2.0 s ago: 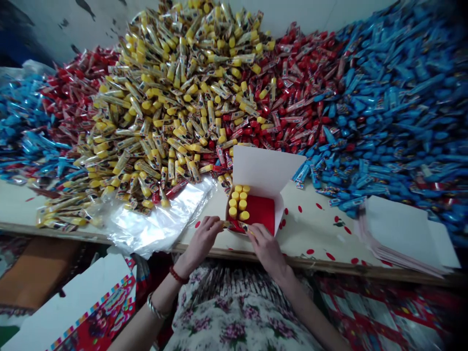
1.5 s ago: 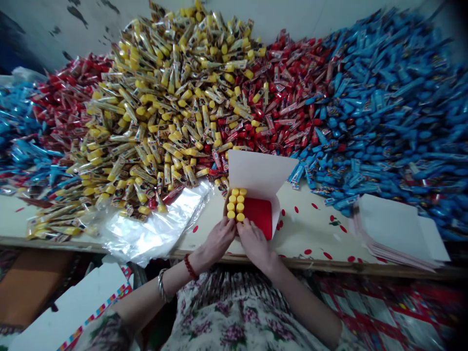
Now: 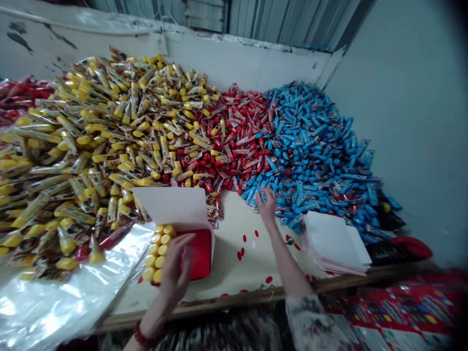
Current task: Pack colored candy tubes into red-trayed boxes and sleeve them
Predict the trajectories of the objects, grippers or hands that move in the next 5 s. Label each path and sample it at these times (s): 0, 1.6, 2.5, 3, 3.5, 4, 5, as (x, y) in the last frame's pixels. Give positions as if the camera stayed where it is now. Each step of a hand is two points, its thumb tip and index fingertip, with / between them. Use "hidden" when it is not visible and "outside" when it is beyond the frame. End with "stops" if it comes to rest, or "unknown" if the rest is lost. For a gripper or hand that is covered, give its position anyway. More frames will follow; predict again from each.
blue candy tube: hidden hidden (205, 244) (177, 232) (178, 233) hidden hidden
blue candy tube: hidden (266, 236) (270, 233) (213, 227) (200, 230) hidden hidden
blue candy tube: hidden (251, 260) (184, 265) (143, 269) (137, 271) (143, 262) (153, 246)
blue candy tube: hidden (269, 255) (284, 247) (219, 252) (211, 255) (216, 250) hidden
left hand: (192, 250)/(195, 236) (241, 246)/(234, 244) (213, 245)/(212, 239) (182, 233)/(179, 229) (177, 240)/(176, 239) (177, 233)/(179, 232) (184, 226)/(186, 226)
right hand: (255, 195)/(257, 188) (271, 236)/(268, 228) (272, 225)/(275, 220) (214, 225)/(215, 222) (206, 234)/(197, 227) (202, 228)/(190, 231) unknown

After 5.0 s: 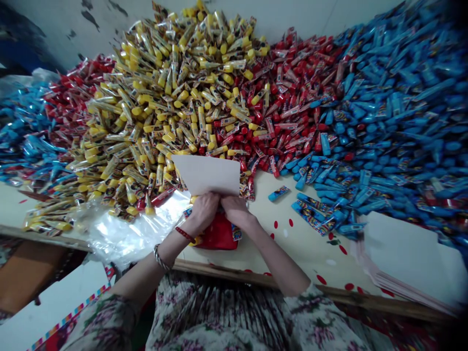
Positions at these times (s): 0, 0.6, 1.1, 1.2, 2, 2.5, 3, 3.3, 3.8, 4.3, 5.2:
blue candy tube: (188, 213) (206, 210) hidden hidden hidden hidden hidden hidden hidden hidden hidden
left hand: (215, 201)/(217, 201) (211, 211)/(213, 206) (202, 221)/(213, 218) (202, 222)/(212, 219) (204, 218)/(213, 218) (206, 218)/(214, 217) (203, 221)/(212, 217) (203, 220)/(212, 217) (200, 217)/(210, 215) (201, 219)/(208, 219) (207, 218)/(211, 220)

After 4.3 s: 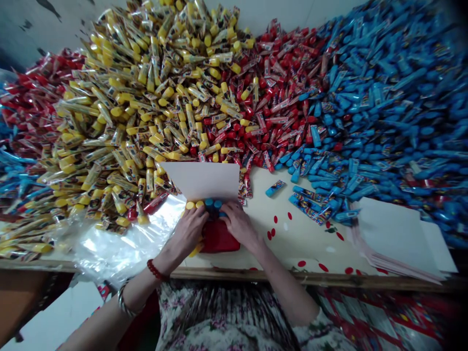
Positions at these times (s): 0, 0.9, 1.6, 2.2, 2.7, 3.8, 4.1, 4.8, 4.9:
blue candy tube: (276, 188) (276, 188) (276, 188) (276, 194) hidden (187, 240) (197, 230) hidden hidden
blue candy tube: hidden hidden hidden hidden hidden (298, 193) (283, 201) (255, 222) (242, 227)
blue candy tube: hidden hidden hidden hidden hidden (311, 214) (304, 223) (275, 259) (266, 260)
left hand: (200, 223)/(208, 222) (207, 221)/(211, 223) (253, 218)/(256, 215) (271, 194)/(274, 189) (309, 223)/(306, 213) (192, 237)/(186, 233) (202, 228)/(196, 226) (199, 238)/(202, 236) (199, 237)/(202, 235)
right hand: (224, 216)/(218, 212) (229, 215)/(216, 212) (279, 203)/(276, 198) (292, 237)/(288, 221) (287, 246)/(278, 240) (299, 197)/(298, 192) (283, 206)/(278, 200) (257, 226)/(251, 218) (242, 231)/(238, 222)

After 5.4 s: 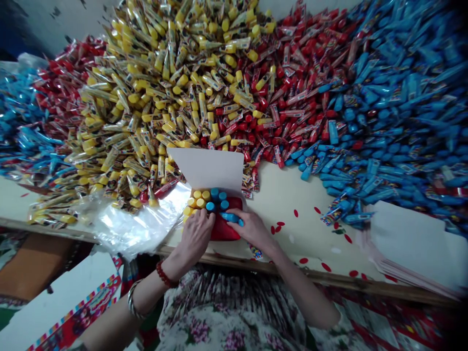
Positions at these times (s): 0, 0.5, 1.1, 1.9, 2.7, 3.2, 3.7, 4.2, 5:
blue candy tube: (233, 218) (227, 216) (224, 213) (220, 208) stops
blue candy tube: (255, 251) hidden hidden (214, 237) (238, 219) (234, 228) (224, 222) (222, 221) (218, 219)
blue candy tube: hidden hidden hidden (185, 243) (185, 230) (199, 232) hidden hidden (207, 218)
left hand: (204, 225)/(211, 220) (206, 216)/(209, 215) (208, 207)/(209, 205) (187, 211)/(187, 220) (186, 231)/(185, 226) (198, 233)/(199, 224) (204, 227)/(208, 225) (203, 228)/(208, 228) (210, 220)/(213, 214)
right hand: (228, 222)/(226, 212) (227, 222)/(225, 214) (219, 216)/(216, 212) (216, 247)/(210, 228) (208, 212)/(214, 212) (211, 202)/(215, 203) (235, 231)/(220, 230) (231, 231)/(219, 231) (231, 225)/(223, 217)

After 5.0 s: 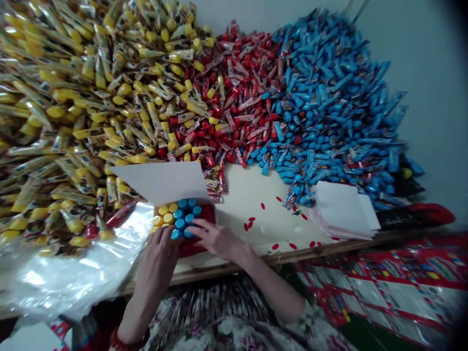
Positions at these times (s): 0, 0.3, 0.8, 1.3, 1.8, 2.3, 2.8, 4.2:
blue candy tube: hidden hidden (272, 198) (230, 232) (172, 256) (179, 253) hidden (178, 250)
blue candy tube: hidden hidden (280, 212) (274, 229) (219, 244) (196, 247) hidden hidden
left hand: (179, 236)/(182, 228) (260, 219)/(260, 215) (266, 210)/(268, 197) (248, 225)/(253, 222) (174, 256)/(173, 249) (176, 259)/(182, 249) (174, 260)/(191, 249) (161, 231)/(154, 214)
right hand: (203, 234)/(194, 229) (311, 194)/(317, 190) (281, 220)/(281, 205) (277, 233)/(276, 227) (224, 248)/(221, 241) (200, 254)/(198, 248) (194, 245)/(193, 243) (174, 234)/(180, 207)

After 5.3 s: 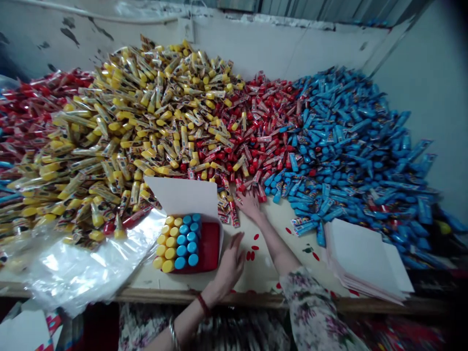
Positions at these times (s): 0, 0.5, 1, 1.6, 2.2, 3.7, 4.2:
red candy tube: hidden (260, 255) (258, 256) (252, 247) (202, 223) hidden (202, 223)
red candy tube: hidden hidden (264, 237) (258, 234) hidden (216, 222) (212, 219)
blue candy tube: hidden (253, 224) (266, 229) stops
left hand: (242, 251)/(245, 234) (243, 214)/(237, 207) (251, 232)/(244, 224) (248, 242)/(246, 237) (205, 220)/(200, 213) (204, 224)/(203, 228) (200, 223)/(203, 216)
right hand: (236, 200)/(237, 192) (282, 224)/(278, 224) (273, 255)/(275, 247) (262, 244)/(262, 228) (258, 237)/(254, 236) (225, 224)/(218, 227) (216, 223)/(213, 225)

